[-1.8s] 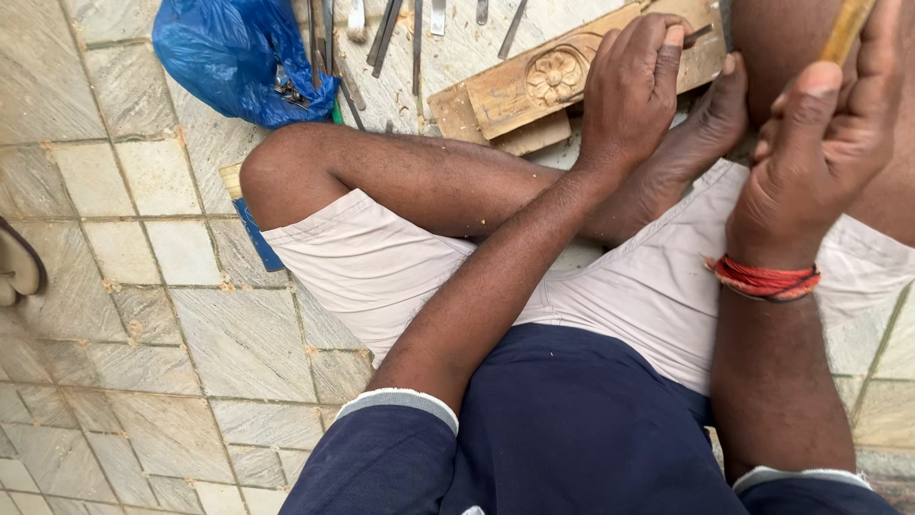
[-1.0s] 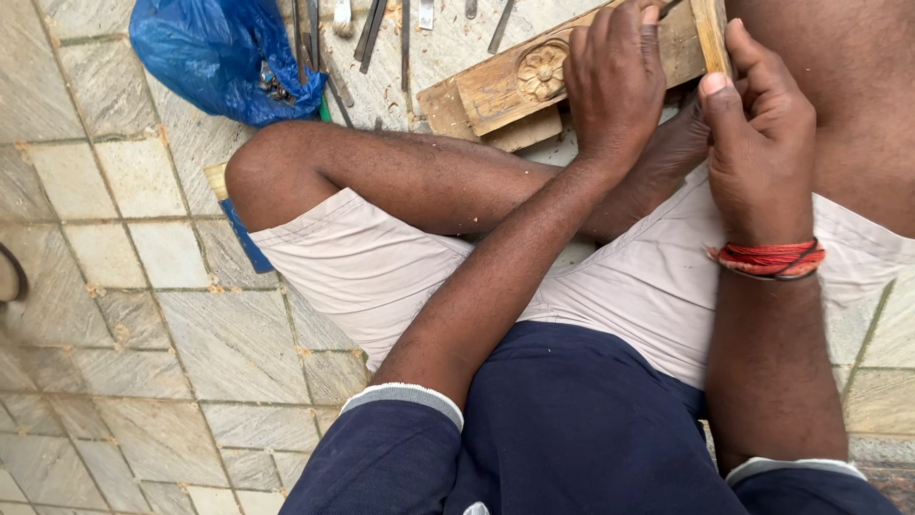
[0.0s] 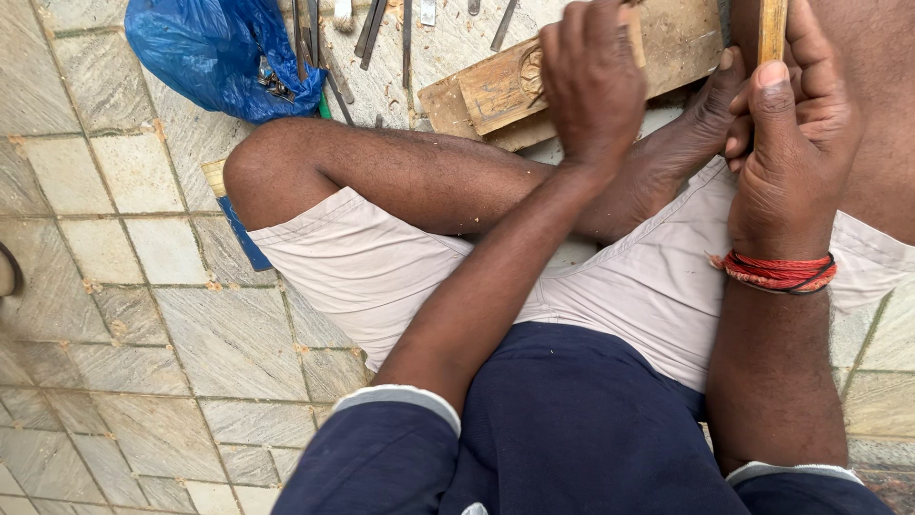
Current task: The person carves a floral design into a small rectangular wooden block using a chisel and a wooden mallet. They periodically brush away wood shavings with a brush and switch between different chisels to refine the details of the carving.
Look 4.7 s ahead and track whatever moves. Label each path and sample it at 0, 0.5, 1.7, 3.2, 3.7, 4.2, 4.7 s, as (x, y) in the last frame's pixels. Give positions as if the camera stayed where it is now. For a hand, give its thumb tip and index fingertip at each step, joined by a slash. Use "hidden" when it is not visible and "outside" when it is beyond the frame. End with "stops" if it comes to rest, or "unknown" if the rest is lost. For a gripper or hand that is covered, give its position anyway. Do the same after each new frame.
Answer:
flat wooden mallet stick: (772, 31) (775, 37) (774, 59) (502, 185) (693, 109) (746, 91) (805, 76)
thin steel chisel: (629, 6) (507, 42) (497, 107) (506, 138) (482, 92) (502, 84) (646, 49)
left hand: (619, 22)/outside (495, 26)/(500, 11) (530, 101)/(524, 103) (521, 114)/(526, 98) (529, 81)/(533, 59) (539, 95)/(533, 80) (603, 63)/(607, 65)
right hand: (771, 63)/(789, 9) (775, 58)/(776, 14) (774, 72)/(777, 23) (567, 265)/(563, 230) (707, 203)/(727, 153) (723, 157)/(766, 87) (751, 138)/(818, 73)

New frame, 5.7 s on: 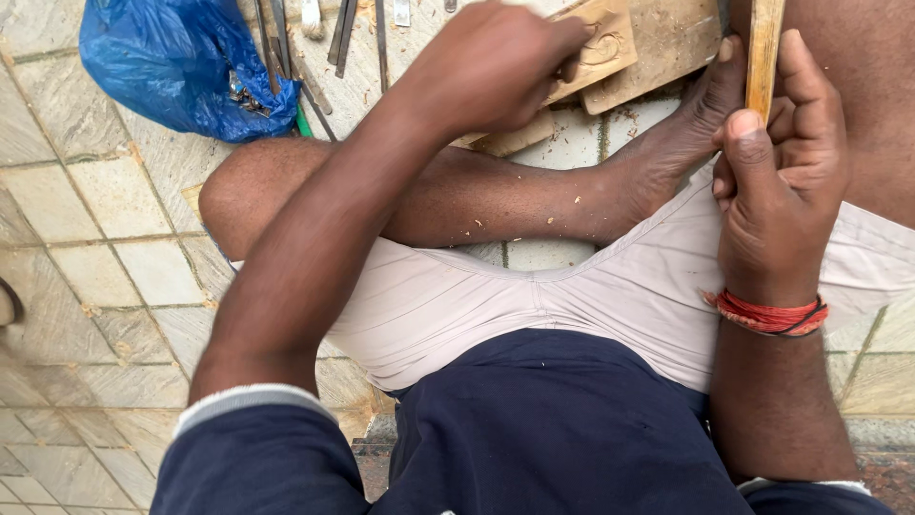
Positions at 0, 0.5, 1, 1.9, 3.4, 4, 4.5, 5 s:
flat wooden mallet stick: (763, 54) (752, 58) (745, 51) (790, 38) (807, 34) (814, 32) (815, 31) (813, 22)
thin steel chisel: (559, 36) (518, 34) (541, 36) (547, 34) (534, 48) (538, 50) (534, 45) (542, 25)
left hand: (540, 66)/(555, 62) (532, 72)/(524, 51) (532, 73)/(530, 50) (545, 72)/(537, 45) (542, 65)/(539, 49) (543, 67)/(539, 48) (547, 69)/(542, 52) (550, 69)/(547, 46)
right hand: (737, 118)/(783, 47) (731, 126)/(776, 60) (718, 115)/(754, 44) (776, 76)/(780, 42) (793, 75)/(797, 45) (797, 72)/(801, 54) (800, 69)/(801, 53) (798, 59)/(810, 21)

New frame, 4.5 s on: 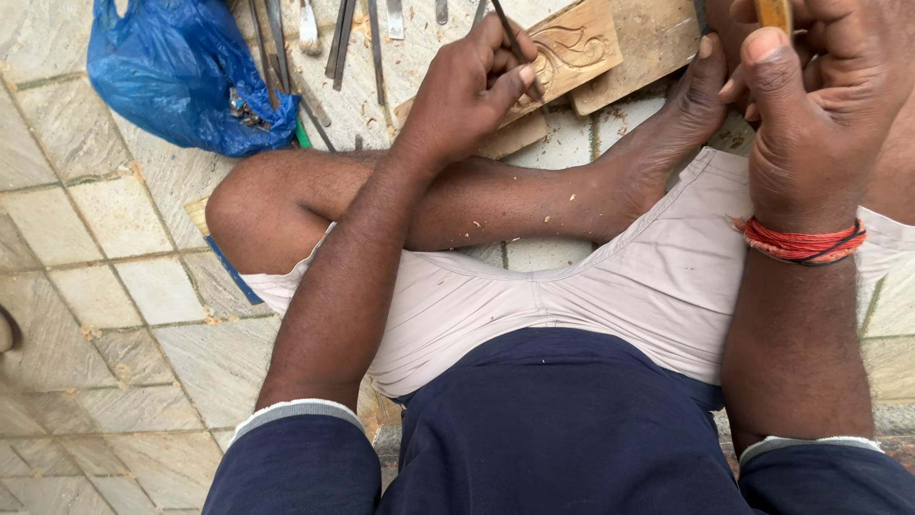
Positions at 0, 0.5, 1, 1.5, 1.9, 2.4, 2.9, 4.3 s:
flat wooden mallet stick: (773, 16) (770, 7) outside outside outside outside stops
thin steel chisel: (515, 43) (521, 26) outside outside outside stops
wide paintbrush with cream handle: hidden hidden outside outside outside outside (624, 138) (628, 105)
left hand: (529, 68)/(523, 52) (532, 68)/(527, 47) outside outside outside outside (383, 17)/outside (371, 3)/outside
right hand: (760, 45)/(761, 32) (756, 35)/(765, 2) outside unknown

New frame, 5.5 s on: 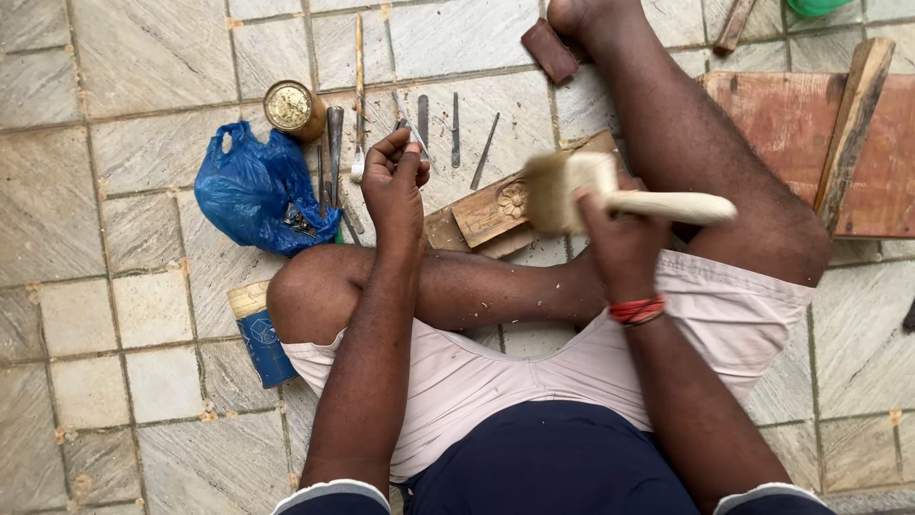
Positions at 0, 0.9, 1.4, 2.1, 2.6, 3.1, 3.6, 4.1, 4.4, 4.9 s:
dark tapered chisel: (485, 150) (485, 150) (485, 150) (485, 150) (485, 150) (485, 150) (485, 150) (484, 146) (486, 120) (490, 170)
wide paintbrush with cream handle: (598, 195) (557, 151) (422, 63) (400, 56) (399, 72) stops
left hand: (415, 149)/(409, 137) (529, 219)/(487, 141) (435, 118)/(375, 106) (384, 108)/(374, 97) (395, 179)/(390, 174) (390, 171)/(392, 167) (423, 171)/(410, 173) (473, 180)/(463, 178) (472, 156)/(467, 160) (498, 189)/(485, 180)
right hand: (569, 198)/(582, 198) (563, 145)/(567, 122) (581, 229)/(586, 163) (583, 197)/(586, 157) (580, 195)/(580, 159) (578, 197)/(576, 162) (576, 197)/(574, 164) (640, 191)/(642, 159) (642, 190)/(643, 162) (641, 189)/(640, 167)

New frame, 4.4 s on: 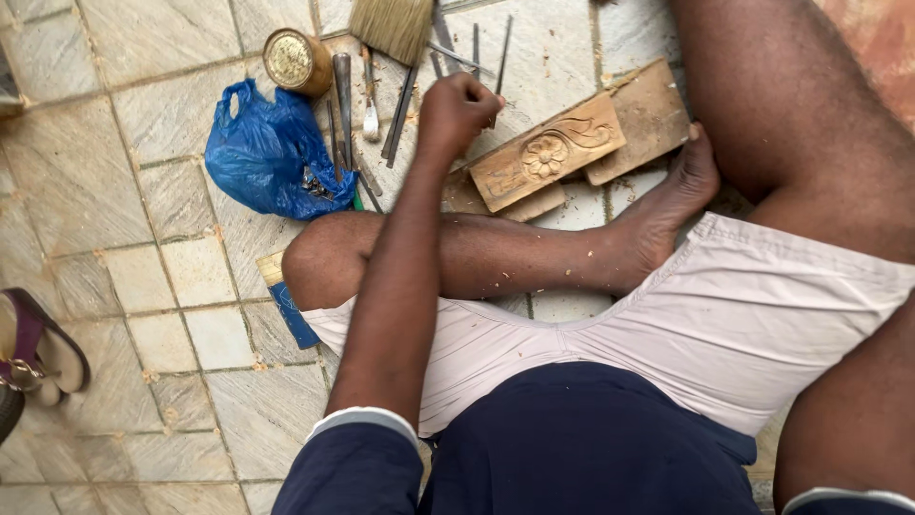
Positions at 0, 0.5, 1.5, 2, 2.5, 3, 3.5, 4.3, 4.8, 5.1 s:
flat wooden mallet stick: hidden hidden (635, 117) (582, 109) (541, 105) (543, 107) (542, 107) (646, 123) (675, 126) (629, 135)
dark tapered chisel: (503, 60) (502, 130) (512, 136) (521, 130) (522, 145) (523, 146) (524, 146) (537, 129) (547, 134) (564, 125)
left hand: (495, 102)/(490, 108) (524, 145)/(510, 133) (530, 153)/(515, 137) (539, 155)/(523, 137) (536, 157)/(514, 130) (535, 158)/(513, 139) (535, 158)/(514, 137) (542, 147)/(542, 130) (549, 145)/(551, 130) (552, 150)/(554, 132)
right hand: (708, 150)/(714, 109) (704, 152)/(706, 120) (633, 133)/(636, 115) (594, 144)/(596, 114) (583, 152)/(592, 123) (590, 156)/(595, 126) (588, 153)/(596, 121) (660, 151)/(661, 118) (664, 137)/(671, 142) (643, 161)/(652, 125)

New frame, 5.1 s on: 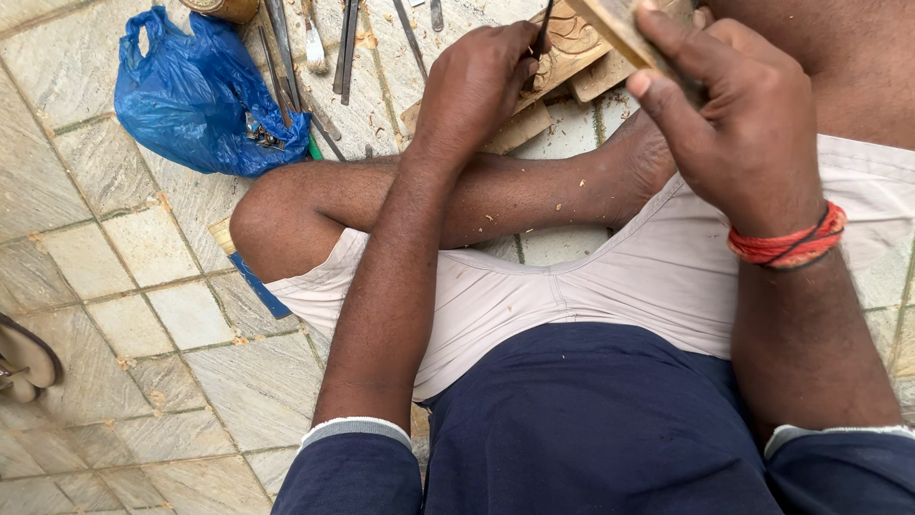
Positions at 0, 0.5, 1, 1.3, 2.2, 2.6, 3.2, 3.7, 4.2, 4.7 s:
flat wooden mallet stick: (629, 36) (670, 34) (660, 30) (648, 28) (702, 7) (697, 10) outside outside outside outside
dark tapered chisel: (545, 26) (550, 21) (553, 20) (559, 19) (487, 23) (498, 96) (617, 156) (378, 142) (365, 148) (365, 148)
left hand: (533, 62)/(533, 36) (534, 61)/(530, 33) (534, 64)/(528, 40) (533, 66)/(530, 40) (479, 62)/(467, 43) (490, 86)/(483, 82) (476, 69)/(449, 54) (379, 97)/(360, 82) (389, 20)/(379, 19) outside
right hand: (648, 74)/(660, 17) (661, 72)/(680, 6) (666, 75)/(683, 11) (662, 75)/(676, 18) (705, 35)/outside (701, 36)/outside (751, 25)/outside (761, 10)/outside (731, 11)/outside outside

